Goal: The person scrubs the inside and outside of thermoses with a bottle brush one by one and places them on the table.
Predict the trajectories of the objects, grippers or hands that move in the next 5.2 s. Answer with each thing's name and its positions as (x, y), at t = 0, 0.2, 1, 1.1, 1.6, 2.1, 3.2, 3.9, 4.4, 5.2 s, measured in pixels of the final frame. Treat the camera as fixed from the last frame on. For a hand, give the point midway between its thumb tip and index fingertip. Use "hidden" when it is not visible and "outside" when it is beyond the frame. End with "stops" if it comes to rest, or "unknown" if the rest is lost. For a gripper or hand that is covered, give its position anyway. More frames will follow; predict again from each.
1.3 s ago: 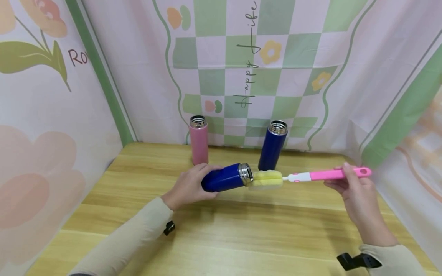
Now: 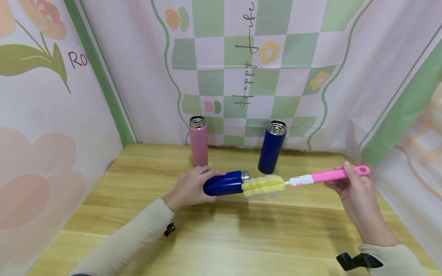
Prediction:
blue thermos: (226, 183) (226, 183) (229, 189) (229, 189) (230, 188) (229, 184) (217, 182) (220, 180) (217, 175) (219, 176)
bottle brush with pink handle and yellow sponge: (307, 179) (306, 179) (306, 172) (306, 172) (308, 171) (307, 173) (306, 170) (294, 170) (286, 182) (288, 185)
left hand: (231, 186) (231, 186) (233, 190) (233, 190) (234, 190) (232, 186) (229, 172) (227, 167) (221, 164) (220, 165)
right hand: (349, 167) (349, 167) (348, 165) (349, 165) (349, 165) (348, 167) (349, 166) (336, 169) (328, 175) (328, 175)

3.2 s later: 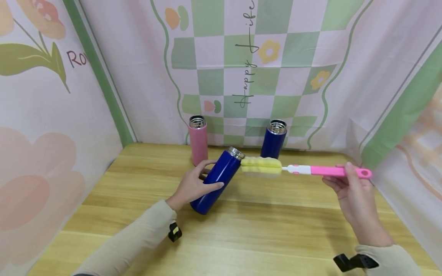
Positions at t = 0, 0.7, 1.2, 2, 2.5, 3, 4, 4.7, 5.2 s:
blue thermos: (217, 182) (220, 180) (217, 174) (219, 176) (221, 180) (222, 184) (228, 184) (224, 175) (219, 172)
bottle brush with pink handle and yellow sponge: (306, 169) (294, 170) (286, 181) (288, 185) (290, 183) (291, 174) (299, 164) (293, 171) (290, 180)
left hand: (229, 172) (227, 167) (221, 164) (220, 164) (224, 167) (229, 174) (232, 174) (226, 165) (220, 163)
right hand: (350, 166) (336, 169) (328, 175) (329, 175) (330, 172) (333, 167) (342, 165) (335, 170) (331, 174)

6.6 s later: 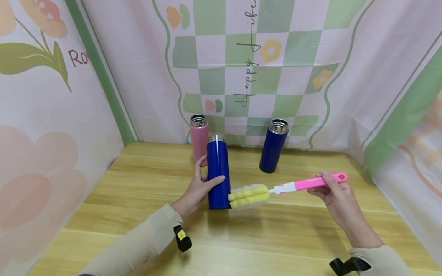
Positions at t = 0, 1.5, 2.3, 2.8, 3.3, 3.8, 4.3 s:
blue thermos: (218, 172) (225, 180) (228, 183) (226, 181) (222, 178) stops
bottle brush with pink handle and yellow sponge: (290, 187) (298, 170) (299, 163) (298, 166) (293, 174) (293, 184) (292, 195)
left hand: (223, 165) (230, 169) (231, 171) (228, 169) (227, 167) stops
right hand: (329, 175) (339, 166) (342, 162) (340, 164) (334, 169) (334, 175) (329, 180)

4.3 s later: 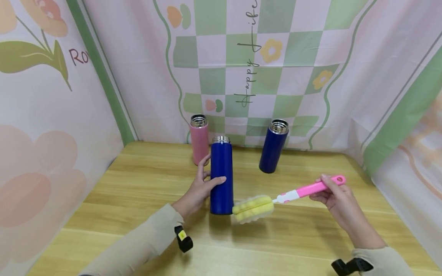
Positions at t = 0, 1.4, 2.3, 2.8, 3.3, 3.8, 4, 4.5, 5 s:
blue thermos: (222, 176) (225, 183) (226, 186) (227, 186) (229, 183) (228, 180) (227, 178) (224, 175) (223, 175)
bottle brush with pink handle and yellow sponge: (292, 195) (295, 182) (298, 170) (301, 166) (301, 165) (298, 170) (298, 173) (294, 183) (295, 189)
left hand: (226, 165) (227, 172) (232, 175) (232, 173) (232, 171) (230, 168) (228, 166) (224, 164) (223, 164)
right hand: (329, 180) (334, 172) (339, 166) (343, 165) (342, 165) (340, 167) (339, 169) (335, 174) (332, 177)

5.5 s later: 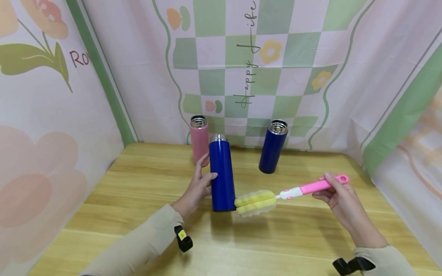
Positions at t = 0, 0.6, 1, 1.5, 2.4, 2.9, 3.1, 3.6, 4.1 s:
bottle brush with pink handle and yellow sponge: (295, 192) (295, 198) (291, 200) (292, 199) (273, 199) (272, 198) (278, 198) (283, 197) (275, 198)
right hand: (332, 178) (330, 180) (327, 182) (329, 182) (310, 183) (309, 184) (314, 184) (322, 182) (313, 184)

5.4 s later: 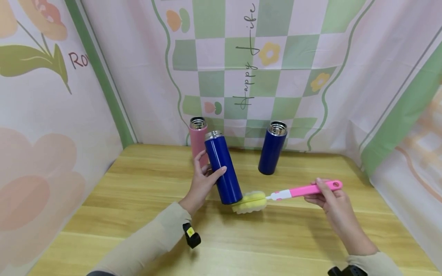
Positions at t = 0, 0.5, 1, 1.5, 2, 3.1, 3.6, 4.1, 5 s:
blue thermos: (223, 168) (226, 167) (227, 162) (229, 155) (230, 149) (233, 144) stops
bottle brush with pink handle and yellow sponge: (285, 195) (287, 197) (290, 196) (292, 195) (292, 193) (299, 197) (301, 196) (308, 197) (327, 201)
left hand: (223, 158) (229, 159) (233, 156) (237, 152) (237, 146) (242, 142) (242, 141) (244, 142) (276, 147)
right hand: (323, 182) (324, 184) (328, 184) (331, 184) (331, 183) (338, 187) (342, 187) (350, 186) (371, 192)

